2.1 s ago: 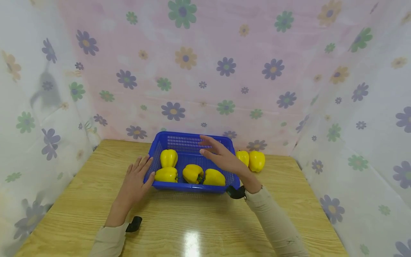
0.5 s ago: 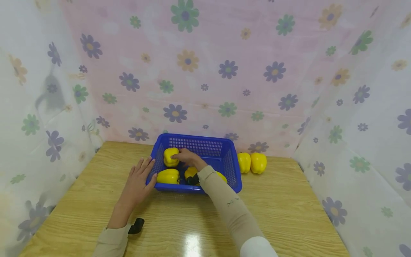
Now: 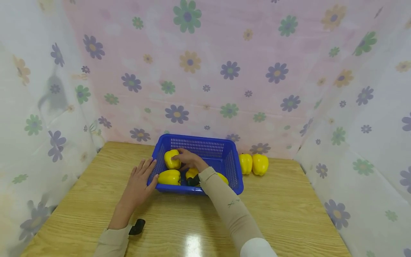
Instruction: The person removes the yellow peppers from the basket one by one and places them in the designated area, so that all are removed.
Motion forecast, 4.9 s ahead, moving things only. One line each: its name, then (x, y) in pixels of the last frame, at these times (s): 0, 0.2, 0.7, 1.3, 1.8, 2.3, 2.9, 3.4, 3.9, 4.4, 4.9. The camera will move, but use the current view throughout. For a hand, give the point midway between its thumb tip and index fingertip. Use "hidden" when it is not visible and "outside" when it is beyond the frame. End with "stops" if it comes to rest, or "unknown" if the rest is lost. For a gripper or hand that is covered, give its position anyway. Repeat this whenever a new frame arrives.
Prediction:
yellow bell pepper: (173, 159) (173, 160) (172, 160) (172, 161) (172, 161) (172, 159) (175, 157) (174, 154) (179, 156) (193, 157) (212, 161)
right hand: (176, 155) (176, 155) (176, 157) (175, 156) (176, 157) (175, 154) (178, 152) (178, 147) (184, 148) (200, 149) (219, 153)

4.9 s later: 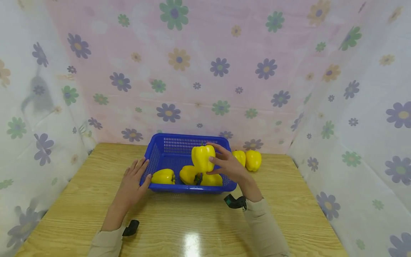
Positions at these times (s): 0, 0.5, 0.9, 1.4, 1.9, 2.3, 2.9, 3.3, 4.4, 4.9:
yellow bell pepper: (204, 158) (227, 162) (243, 170) (263, 177) (273, 177) (277, 169) (270, 164) stops
right hand: (211, 151) (237, 156) (254, 165) (273, 171) (281, 172) (286, 164) (277, 159) (276, 158) (281, 153) (260, 149)

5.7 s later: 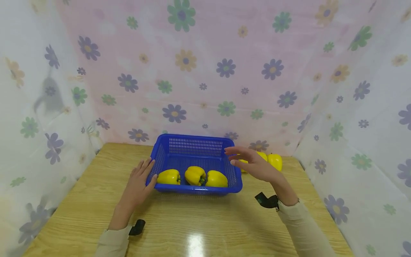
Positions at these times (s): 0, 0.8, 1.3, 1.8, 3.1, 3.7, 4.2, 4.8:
yellow bell pepper: (216, 179) (216, 179) (216, 179) (215, 179) (216, 175) (214, 171) (215, 167) (214, 162)
right hand: (232, 158) (219, 168) (216, 175) (212, 178) (215, 172) (215, 168) (216, 164) (217, 158)

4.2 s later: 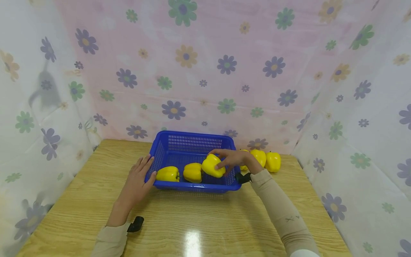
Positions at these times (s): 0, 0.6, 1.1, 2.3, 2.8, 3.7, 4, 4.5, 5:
yellow bell pepper: (214, 166) (214, 160) (216, 162) (240, 182) (252, 190) (253, 185) (251, 182) (249, 180) (247, 178)
right hand: (215, 162) (216, 156) (221, 156) (247, 176) (261, 184) (260, 180) (257, 177) (254, 175) (253, 174)

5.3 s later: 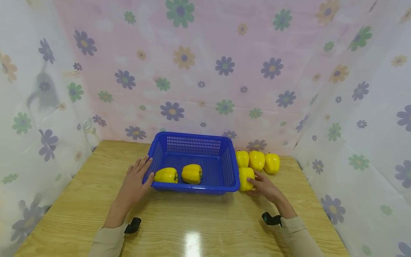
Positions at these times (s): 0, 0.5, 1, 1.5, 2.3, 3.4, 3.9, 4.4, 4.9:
right hand: (252, 175) (255, 178) (261, 177) (244, 170) (205, 160) (192, 168) (195, 170) (194, 170) (189, 168)

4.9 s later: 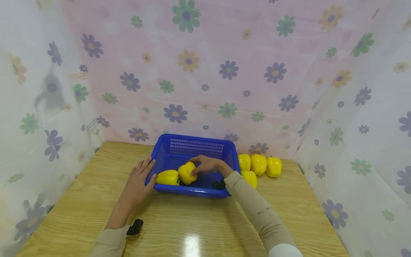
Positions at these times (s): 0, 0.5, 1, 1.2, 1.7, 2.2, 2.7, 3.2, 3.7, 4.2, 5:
yellow bell pepper: (187, 173) (187, 172) (187, 172) (188, 172) (191, 170) (196, 163) (200, 165) (209, 173) (219, 185) (233, 192) (253, 196)
right hand: (192, 170) (191, 169) (191, 169) (191, 169) (194, 167) (200, 159) (206, 161) (214, 169) (226, 180) (241, 187) (261, 192)

